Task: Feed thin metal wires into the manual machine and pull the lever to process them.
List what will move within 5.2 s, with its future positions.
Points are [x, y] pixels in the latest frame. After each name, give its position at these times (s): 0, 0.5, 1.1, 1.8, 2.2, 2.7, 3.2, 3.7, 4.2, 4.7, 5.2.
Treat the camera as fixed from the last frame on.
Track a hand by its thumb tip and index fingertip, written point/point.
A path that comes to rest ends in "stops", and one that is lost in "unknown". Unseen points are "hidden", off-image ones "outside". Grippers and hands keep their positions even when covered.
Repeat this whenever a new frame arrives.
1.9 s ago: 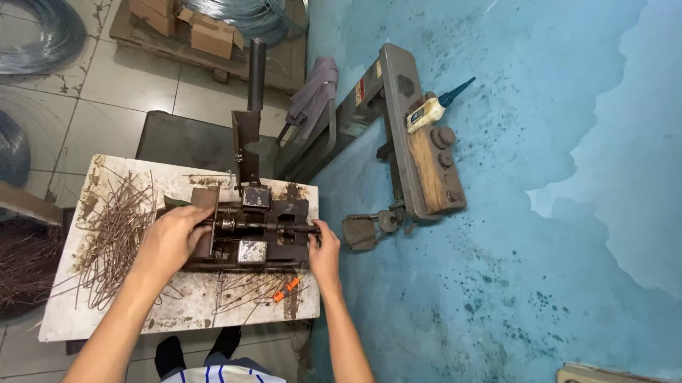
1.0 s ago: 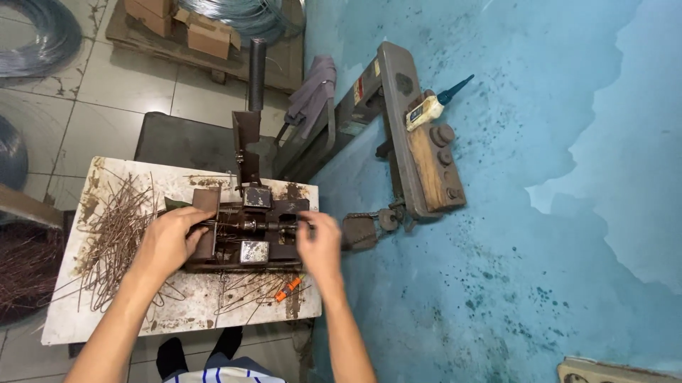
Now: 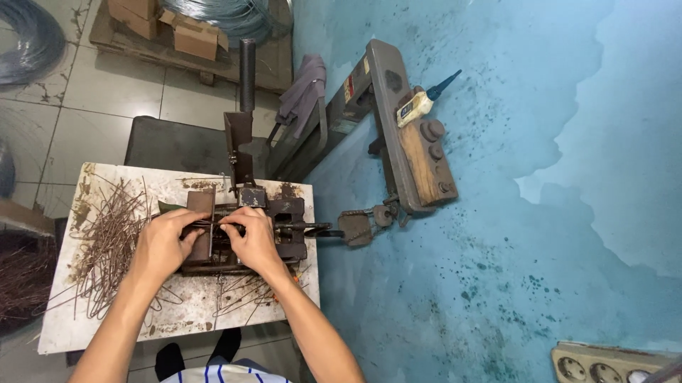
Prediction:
thin bent metal wire: [210, 221] [207, 224] [193, 224] [193, 224] [193, 224] [193, 224] [193, 224] [193, 224] [193, 224] hidden hidden
thin bent metal wire: hidden hidden hidden hidden hidden hidden [110, 258] [110, 243] [87, 228] [212, 214] [219, 229]
left hand: [200, 236]/[207, 222] [198, 237]/[207, 214] [121, 240]/[113, 224] [136, 253]/[115, 244] [98, 264]/[86, 254] [101, 256]/[90, 251] [116, 253]/[104, 255] [101, 258]/[101, 245] [73, 234]/[54, 231] [180, 225]/[175, 214] [194, 225]/[188, 215]
right hand: [224, 227]/[222, 224] [221, 228]/[218, 223] [279, 238]/[276, 234] [283, 243]/[281, 242] [281, 244]/[279, 243] [282, 244]/[280, 242] [281, 245]/[279, 243] [281, 243]/[279, 241] [280, 242]/[280, 239] [247, 230]/[241, 221] [246, 237]/[243, 229]

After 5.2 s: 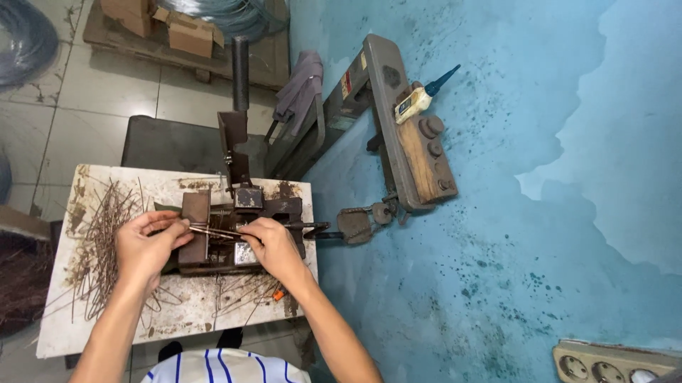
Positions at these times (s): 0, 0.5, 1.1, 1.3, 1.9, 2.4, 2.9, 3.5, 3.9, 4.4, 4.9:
black metal hand crank: [319, 230] [319, 230] [319, 230] [319, 230] [319, 230] [319, 230] [319, 230] [319, 230] [318, 229] [317, 236] [311, 243]
left hand: [186, 226]/[180, 216] [186, 235]/[188, 216] [190, 250]/[195, 226] [189, 249]/[195, 228] [170, 247]/[204, 224] [192, 252]/[194, 238] [205, 248]/[194, 244] [219, 262]/[199, 225] [217, 264]/[216, 225] [221, 257]/[216, 232] [216, 254]/[219, 226]
right hand: [241, 237]/[238, 229] [256, 230]/[245, 222] [254, 231]/[219, 217] [255, 238]/[223, 220] [240, 247]/[219, 220] [210, 263]/[214, 245] [189, 291]/[208, 274] [239, 290]/[241, 276] [315, 236]/[327, 222] [301, 263]/[312, 246] [295, 268]/[302, 258]

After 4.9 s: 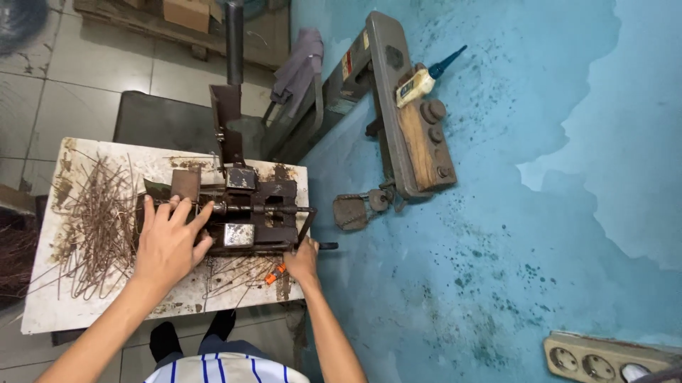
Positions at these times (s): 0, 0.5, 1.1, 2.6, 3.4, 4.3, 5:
black machine lever with tubular handle: [232, 86] [232, 86] [232, 86] [232, 86] [233, 86] [237, 106] [250, 191]
black metal hand crank: [306, 228] [309, 240] [307, 223] [305, 208] [306, 216] stops
left hand: [207, 235]/[211, 206] [213, 241]/[205, 189] [210, 242]/[203, 189] [212, 243]/[204, 193] [199, 114]/[212, 132] [212, 136]/[216, 150] [225, 209]/[208, 141]
right hand: [289, 253]/[296, 243] [304, 275]/[299, 260] [299, 237]/[314, 219] [303, 201]/[303, 201] [302, 205]/[311, 214] stops

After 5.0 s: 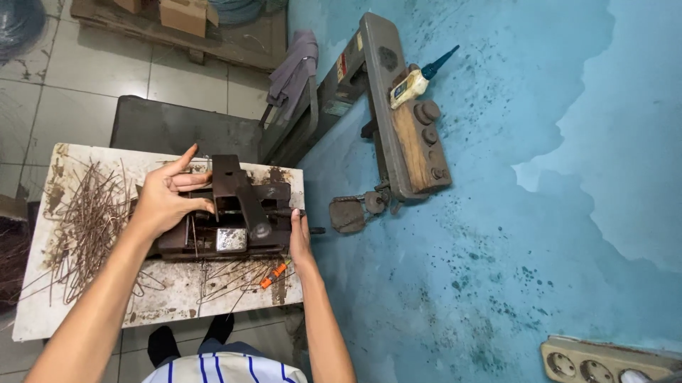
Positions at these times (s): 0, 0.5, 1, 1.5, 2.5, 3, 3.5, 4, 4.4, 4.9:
black machine lever with tubular handle: [241, 195] [236, 219] [236, 220] [236, 220] [234, 215] stops
black metal hand crank: [299, 219] [300, 220] [301, 220] [301, 221] [299, 221] [314, 241] [301, 202] [315, 233] [300, 185] [314, 238]
left hand: [215, 213]/[197, 145] [215, 255]/[213, 165] [236, 243]/[215, 173] [261, 272]/[234, 229] [250, 263]/[227, 219] [247, 271]/[223, 224] [249, 270]/[222, 221] [248, 270]/[221, 222] [249, 268]/[223, 220] [247, 270]/[217, 223]
right hand: [295, 211]/[304, 218] [295, 210]/[304, 217] [296, 212]/[304, 217] [299, 217]/[305, 217] [282, 249]/[292, 229] [331, 271]/[326, 268] [302, 179]/[301, 175] [342, 253]/[332, 257] [322, 178]/[307, 149] [338, 269]/[329, 262]

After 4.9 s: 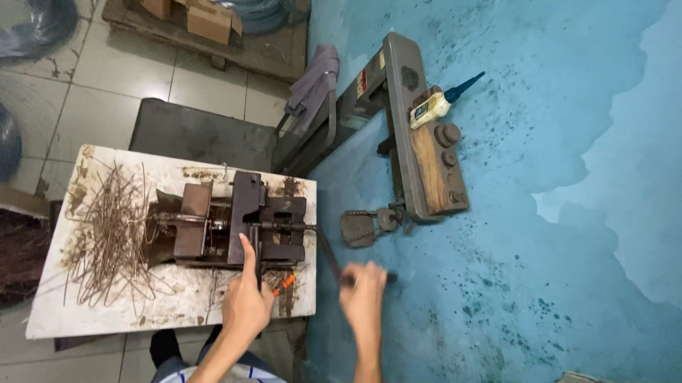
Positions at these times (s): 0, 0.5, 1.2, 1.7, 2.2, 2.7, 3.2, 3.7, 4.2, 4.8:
black machine lever with tubular handle: [253, 228] [253, 227] [252, 228] [253, 228] [253, 228] [252, 227] [252, 226] [253, 226] [259, 216] [264, 197]
black metal hand crank: [329, 253] [320, 195] [335, 230] [314, 212] [325, 261] [334, 234] [333, 207] [314, 257] [312, 234] [311, 235]
left hand: [264, 283]/[238, 234] [266, 278]/[239, 232] [267, 281]/[241, 232] [266, 281]/[239, 234] [265, 281]/[241, 232] [268, 281]/[240, 232] [267, 278]/[241, 230] [272, 297]/[223, 262] [277, 290]/[273, 281] [233, 225]/[273, 208]
right hand: [351, 286]/[343, 279] [342, 196]/[332, 159] [367, 235]/[361, 234] [314, 196]/[319, 186] [342, 302]/[344, 303] [371, 248]/[357, 243] [365, 199]/[360, 196] [321, 295]/[318, 289] [294, 259]/[299, 253] [295, 261]/[303, 254]

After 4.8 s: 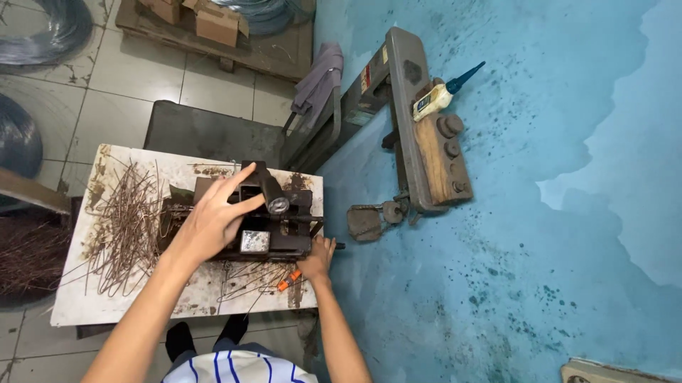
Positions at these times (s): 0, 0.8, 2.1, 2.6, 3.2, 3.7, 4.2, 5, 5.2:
black machine lever with tubular handle: [266, 187] [263, 146] [256, 102] stops
left hand: [237, 215]/[275, 197] [247, 185]/[246, 145] [230, 175]/[229, 161] [208, 224]/[212, 186] [194, 215]/[203, 199] [193, 219]/[201, 201] [198, 220]/[201, 206] [198, 220]/[204, 214] [201, 219]/[207, 211]
right hand: [300, 255]/[309, 248] [301, 256]/[308, 248] [299, 256]/[310, 234] [320, 224]/[312, 211] [324, 223]/[317, 214] [329, 227]/[327, 207] [233, 215]/[231, 214] [231, 219]/[227, 209] [226, 218]/[227, 205]

